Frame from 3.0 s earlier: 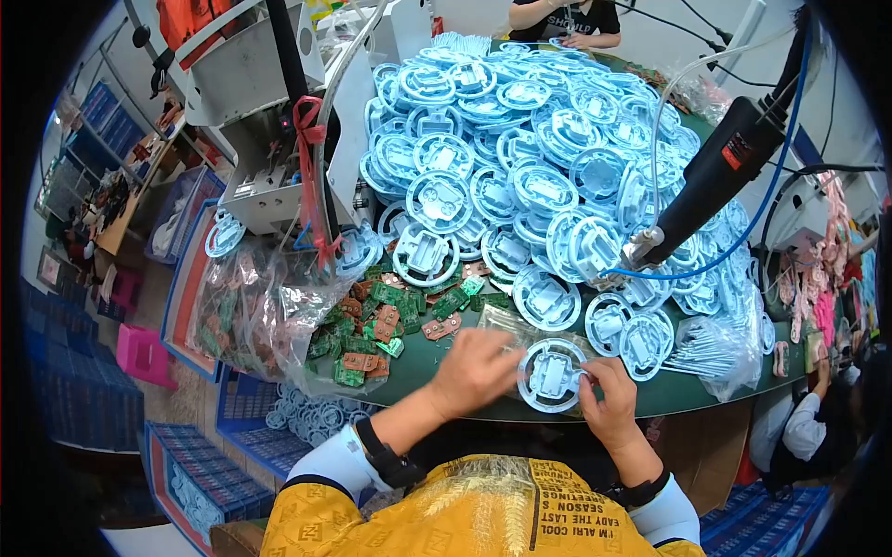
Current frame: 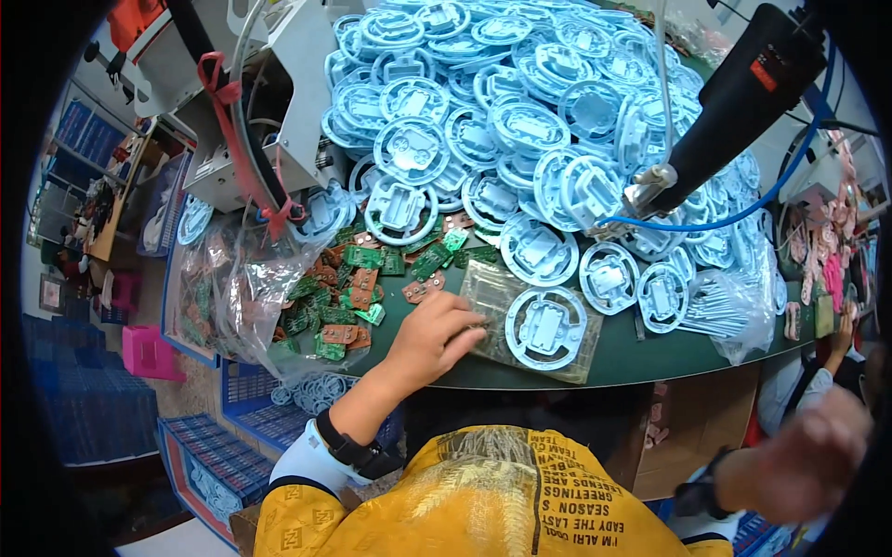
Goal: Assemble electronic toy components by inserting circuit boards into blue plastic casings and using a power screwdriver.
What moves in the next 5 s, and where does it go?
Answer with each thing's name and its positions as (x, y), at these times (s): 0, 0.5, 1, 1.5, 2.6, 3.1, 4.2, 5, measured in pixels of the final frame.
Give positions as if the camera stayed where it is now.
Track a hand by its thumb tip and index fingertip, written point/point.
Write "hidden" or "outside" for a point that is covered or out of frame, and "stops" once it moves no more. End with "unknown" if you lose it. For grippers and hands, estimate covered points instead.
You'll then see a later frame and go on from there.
light blue wheel-shaped casing with battery compartment: (545, 329) (544, 329) (535, 336) (550, 332) (529, 339) (527, 343) (529, 338) (513, 335)
brown circuit board: hidden (479, 317) (504, 331) (481, 328) (531, 341) (528, 346) (527, 337) (514, 337)
left hand: (472, 340)/(476, 318) (474, 327)/(478, 310) (496, 337)/(502, 325) (471, 332)/(478, 320) (523, 347)/(533, 335) (516, 365)/(532, 339) (512, 378)/(530, 336) (508, 385)/(512, 333)

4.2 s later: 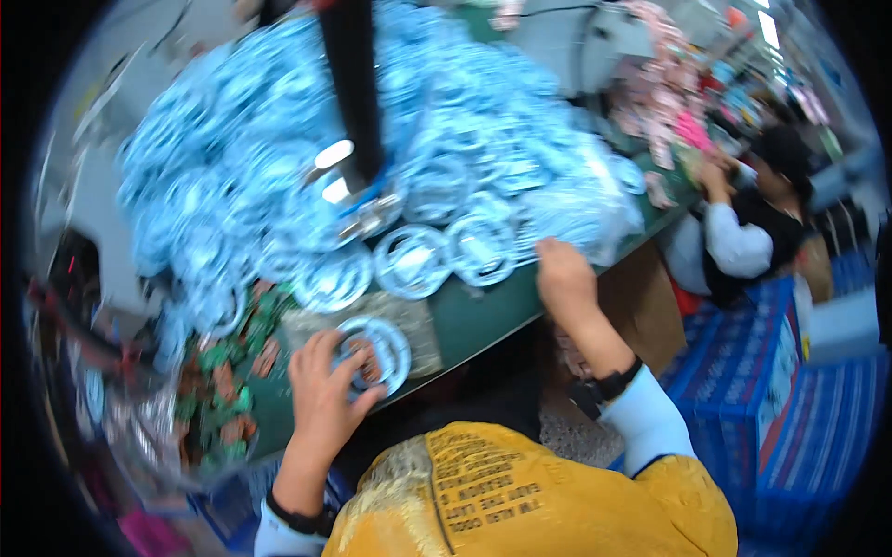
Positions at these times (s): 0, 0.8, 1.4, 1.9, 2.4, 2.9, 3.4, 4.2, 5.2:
thin light blue plastic rod: hidden (497, 254) (446, 329) (441, 331) (441, 333) (432, 334) stops
black power screwdriver: (354, 91) (354, 91) (354, 91) (354, 91) (354, 91) (354, 91) (349, 57) (335, 196) (272, 204)
left hand: (377, 399)/(362, 357) (381, 406)/(350, 362) (393, 396)/(355, 359) (395, 395)/(361, 357) unknown
right hand: (536, 268)/(532, 253) (506, 272)/(497, 262) (446, 333)/(440, 327) (440, 337)/(434, 330) (437, 341)/(433, 333) (433, 328)/(426, 316) (319, 125)/(314, 58) (277, 264)/(279, 150) (249, 292)/(229, 189)

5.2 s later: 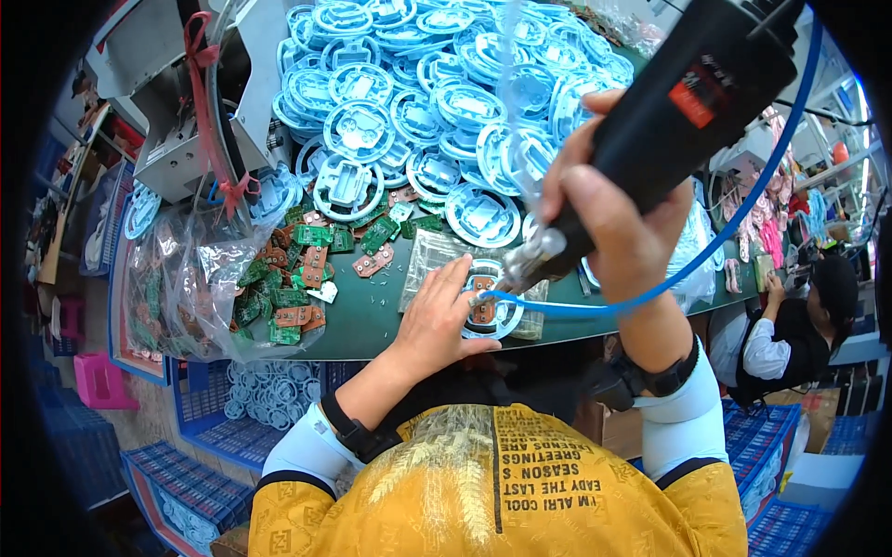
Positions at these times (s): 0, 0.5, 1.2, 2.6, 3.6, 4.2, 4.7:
light blue wheel-shaped casing with battery compartment: (485, 299) (488, 301) (489, 300) (495, 278) (498, 282) (492, 280) (486, 288)
brown circuit board: (482, 299) (486, 301) (486, 299) (495, 276) (494, 276) (491, 274) (484, 287)
black power screwdriver: (655, 132) (648, 114) (631, 118) (669, 167) (682, 178) (699, 198) (716, 109)
left hand: (491, 345)/(483, 291) (479, 350)/(487, 295) (481, 348)/(487, 295) (488, 323)/(488, 291) (486, 325)/(490, 286) (479, 318)/(488, 282) (452, 309)/(478, 288)
right hand: (586, 169)/(600, 93) (600, 111)/(616, 55) (564, 129)/(590, 76) (630, 173)/(641, 105) (643, 179)/(651, 110) (616, 207)/(648, 142) (673, 122)/(698, 99)

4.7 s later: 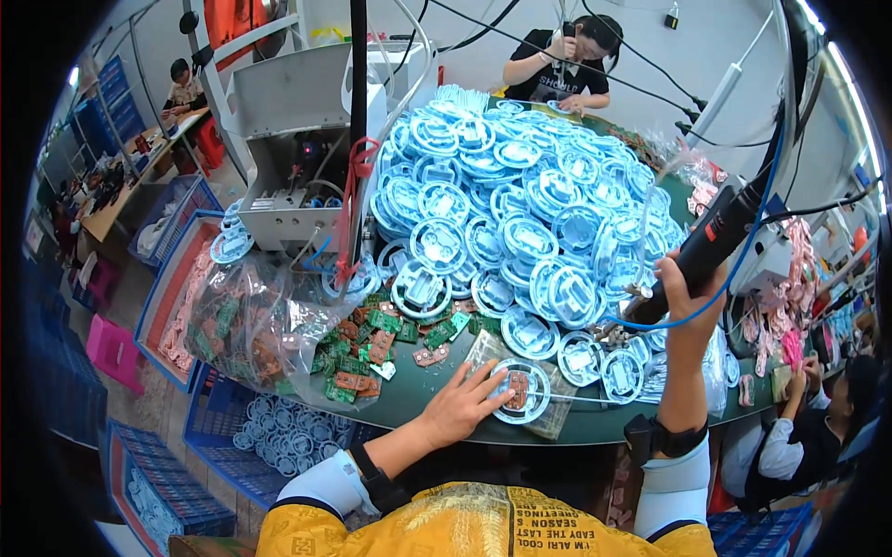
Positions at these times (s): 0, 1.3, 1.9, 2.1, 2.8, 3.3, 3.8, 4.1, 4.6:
thin light blue plastic rod: (576, 400) hidden hidden hidden (577, 408) (578, 406) (577, 405) (577, 407) (560, 374)
black power screwdriver: (701, 253) (661, 231) stops
light blue wheel-shaped casing cover: (436, 246) (441, 242) (538, 384) (530, 405) (521, 393) stops
left hand: (486, 405)/(511, 390) (502, 398)/(495, 359) (494, 386)/(498, 366) (495, 399)/(504, 382) (496, 393)/(506, 378) (493, 391)/(507, 379) (492, 391)/(507, 380) (500, 389)/(500, 384) (487, 391)/(497, 378)
right hand: (673, 264)/(697, 241) (459, 275)/(447, 240) (551, 356)/(550, 350) (544, 380)/(545, 376) (519, 422)/(530, 364) (513, 431)/(526, 362) (510, 432)/(522, 363) (500, 426)/(520, 365) (661, 232)/(659, 214)

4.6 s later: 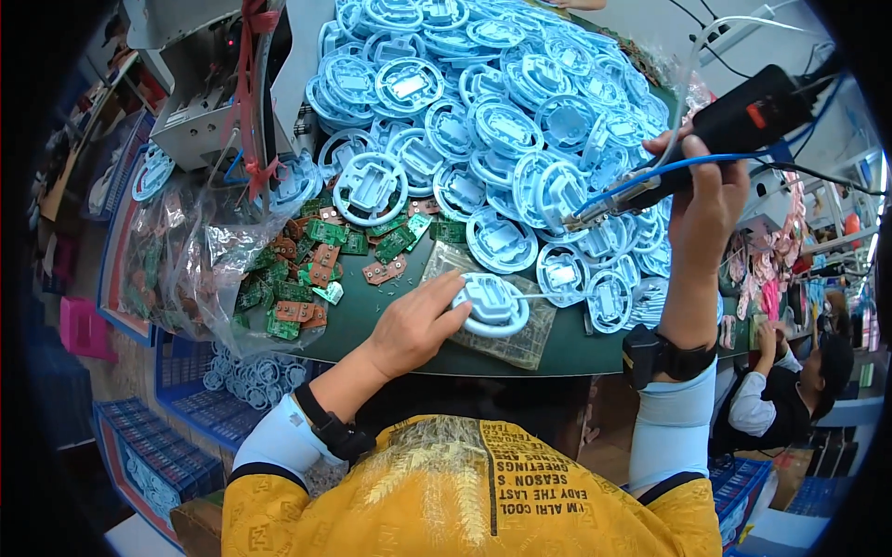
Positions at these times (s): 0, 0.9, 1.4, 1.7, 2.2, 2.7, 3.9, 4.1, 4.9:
light blue wheel-shaped casing with battery compartment: (489, 302) (474, 311) (475, 314) (477, 313) (477, 311) (475, 311) (472, 302) stops
thin light blue plastic rod: (541, 295) (549, 323) (547, 323) (547, 324) (551, 325) (549, 319) hidden hidden (528, 352)
black power screwdriver: (714, 139) (683, 162) (605, 131) (600, 130) (728, 181) (694, 185) (721, 249) (720, 247) (714, 227)
left hand: (453, 316)/(465, 301) (470, 354)/(471, 294) (471, 355)/(473, 296) (473, 357)/(475, 296) (474, 355)/(484, 288) (480, 353)/(477, 300) (478, 338)/(485, 270) (477, 339)/(484, 270) (491, 336)/(512, 315)
right hand: (693, 144)/(687, 121) (696, 134)/(692, 75) (589, 126)/(601, 85) (588, 130)/(600, 94) (697, 141)/(683, 98) (625, 159)/(641, 124) (634, 213)/(651, 177) (624, 212)/(646, 163) (653, 189)/(668, 158)

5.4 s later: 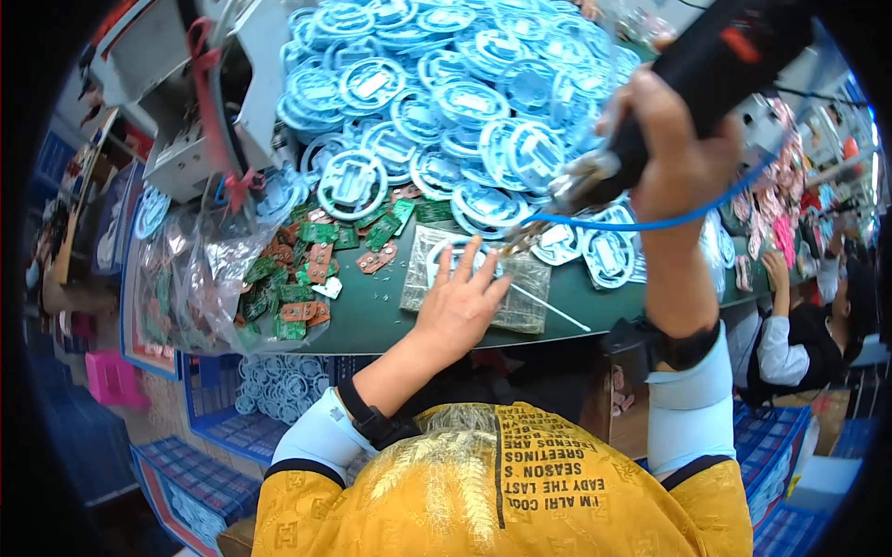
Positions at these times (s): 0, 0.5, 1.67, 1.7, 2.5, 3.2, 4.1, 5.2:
light blue wheel-shaped casing with battery compartment: (464, 272) (469, 275) (468, 274) (469, 274) (467, 270) (471, 271) (412, 280) (309, 415)
thin light blue plastic rod: (544, 304) (542, 308) (516, 266) (513, 266) (526, 264) (537, 262) (321, 203) (369, 380)
black power screwdriver: (676, 104) (578, 74) (693, 143) (683, 140) (652, 157) (686, 90) (647, 66) (647, 66)
light blue wheel-shaped casing cover: hidden hidden hidden hidden hidden hidden (419, 276) (315, 417)
left hand: (492, 304)/(505, 276) (497, 307)/(508, 281) (476, 317)/(476, 263) (475, 316)/(475, 259) (471, 315)/(470, 249) (473, 315)/(470, 247) (419, 305)/(402, 258) (312, 441)/(302, 396)
right hand: (627, 77)/(634, 44) (438, 92)/(459, 37) (636, 105)/(640, 47) (611, 119)/(620, 55) (520, 183)/(543, 120) (648, 73)/(667, 41) (578, 277)/(579, 269) (429, 252)/(422, 235)

